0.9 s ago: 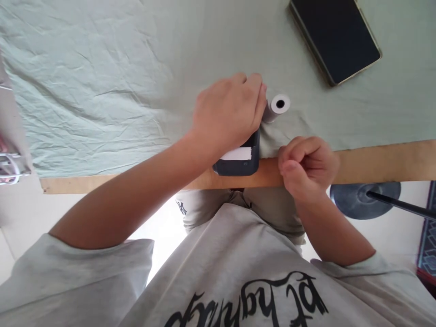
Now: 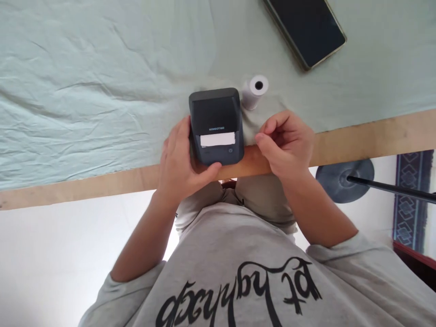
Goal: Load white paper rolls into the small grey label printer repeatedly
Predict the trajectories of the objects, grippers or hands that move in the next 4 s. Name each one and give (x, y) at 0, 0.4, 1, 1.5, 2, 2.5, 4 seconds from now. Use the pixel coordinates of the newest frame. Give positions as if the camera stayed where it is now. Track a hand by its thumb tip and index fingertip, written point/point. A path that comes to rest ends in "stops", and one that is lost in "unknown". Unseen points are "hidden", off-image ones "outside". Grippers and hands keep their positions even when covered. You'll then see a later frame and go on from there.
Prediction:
left hand: (222, 171)/(196, 120) (227, 168)/(197, 118) (227, 170)/(198, 119) (228, 167)/(196, 116) (227, 165)/(195, 117) (227, 165)/(195, 117) (217, 162)/(195, 118)
right hand: (251, 133)/(262, 138) (253, 133)/(259, 138) (264, 128)/(256, 138) (255, 132)/(255, 139) (246, 144)/(255, 153) (245, 144)/(255, 148) (235, 119)/(240, 97)

